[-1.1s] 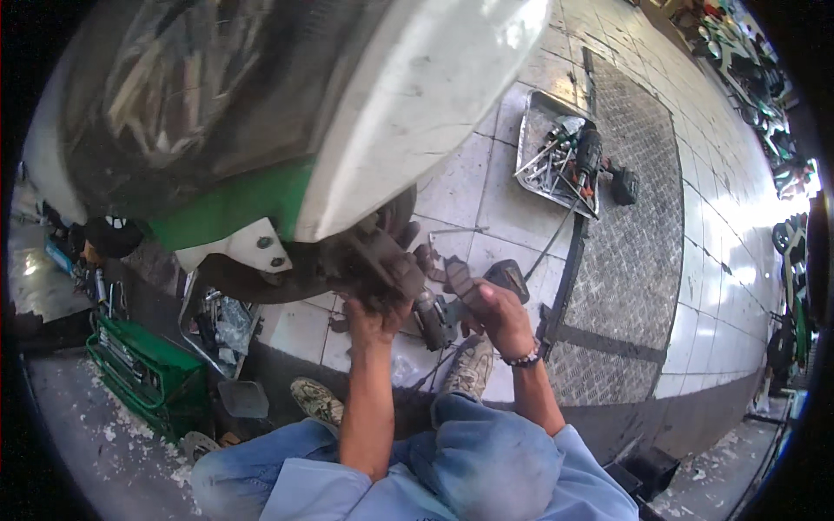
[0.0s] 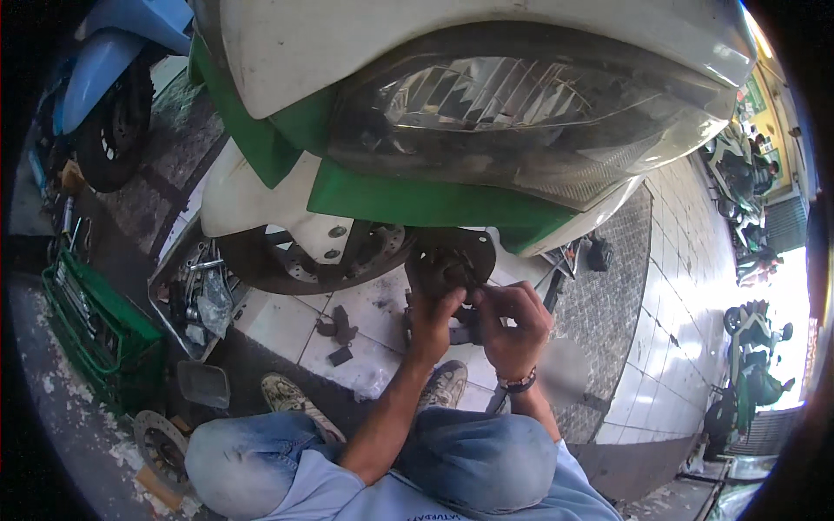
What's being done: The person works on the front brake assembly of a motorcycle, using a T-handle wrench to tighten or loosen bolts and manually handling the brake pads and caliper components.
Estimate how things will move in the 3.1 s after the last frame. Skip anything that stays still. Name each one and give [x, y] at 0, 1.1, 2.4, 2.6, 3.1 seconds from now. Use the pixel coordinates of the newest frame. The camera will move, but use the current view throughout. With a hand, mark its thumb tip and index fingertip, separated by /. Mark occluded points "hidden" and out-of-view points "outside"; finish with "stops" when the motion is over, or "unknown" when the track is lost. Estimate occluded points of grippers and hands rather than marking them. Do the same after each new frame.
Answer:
dark metal brake caliper with bracket: [450, 264] [435, 276] [432, 259] [432, 262] [445, 266]
dark brake pad: [494, 301] [495, 275] [467, 261] [462, 262] [492, 303]
left hand: [457, 293]/[434, 255] [431, 297]/[438, 272] [445, 288]/[434, 252] [441, 283]/[429, 247] [445, 295]/[443, 271]
right hand: [482, 295]/[489, 292] [487, 269]/[485, 264] [457, 255]/[452, 241] [453, 254]/[443, 237] [481, 303]/[495, 274]

